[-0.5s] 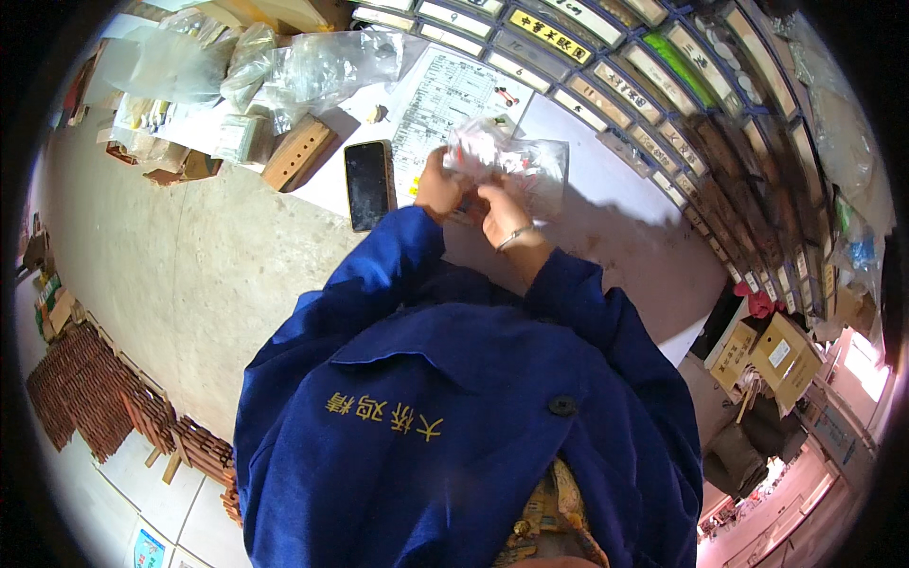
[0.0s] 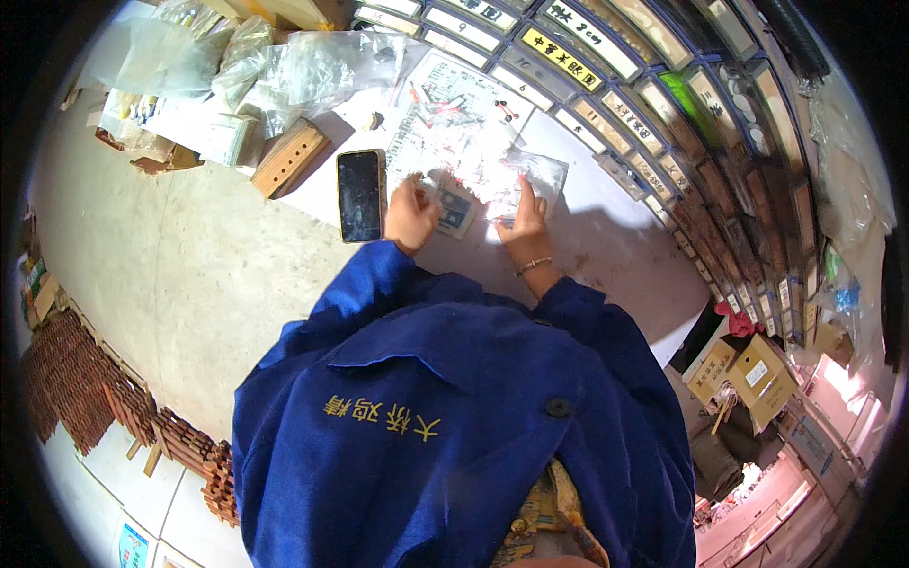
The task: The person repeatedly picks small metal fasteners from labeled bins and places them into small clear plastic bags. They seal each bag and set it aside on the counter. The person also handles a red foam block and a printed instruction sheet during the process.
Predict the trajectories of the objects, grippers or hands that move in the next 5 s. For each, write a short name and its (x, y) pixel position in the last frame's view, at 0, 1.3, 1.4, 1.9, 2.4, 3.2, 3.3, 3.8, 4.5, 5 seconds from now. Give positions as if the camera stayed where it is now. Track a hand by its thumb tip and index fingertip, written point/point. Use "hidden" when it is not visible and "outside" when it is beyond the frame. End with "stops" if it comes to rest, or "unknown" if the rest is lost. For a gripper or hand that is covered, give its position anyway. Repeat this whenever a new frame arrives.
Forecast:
black smartphone: (361, 195) (361, 195) (361, 195) (361, 195) (361, 195) (352, 183) (344, 183) stops
printed instruction sheet: (452, 142) (452, 142) (452, 142) (452, 142) (452, 142) (452, 142) (452, 142) (461, 138) (485, 193) (470, 197)
clear plastic bag: (523, 185) (507, 219) (507, 218) (507, 229) (509, 234) (523, 248) (524, 243) (540, 250) (562, 261) (562, 261)
bunch of small red and white packets: (457, 142) (435, 148) (435, 148) (435, 148) (435, 148) (435, 148) (435, 148) (452, 153) (473, 202) (463, 197)
left hand: (435, 205)/(417, 176) (463, 217)/(476, 222) (463, 218)/(475, 222) (485, 230)/(492, 239) (475, 238)/(477, 246) (363, 205)/(361, 187) (358, 196)/(355, 178) (438, 113)/(419, 91) (430, 234)/(424, 216) (427, 265)/(419, 260)
right hand: (500, 223)/(525, 186) (490, 159)/(490, 141) (509, 170)/(500, 157) (516, 179)/(517, 167) (512, 188)/(524, 194) (515, 159)/(517, 153) (523, 157)/(525, 152) (508, 168)/(507, 168) (524, 218)/(527, 227) (542, 160)/(549, 146)

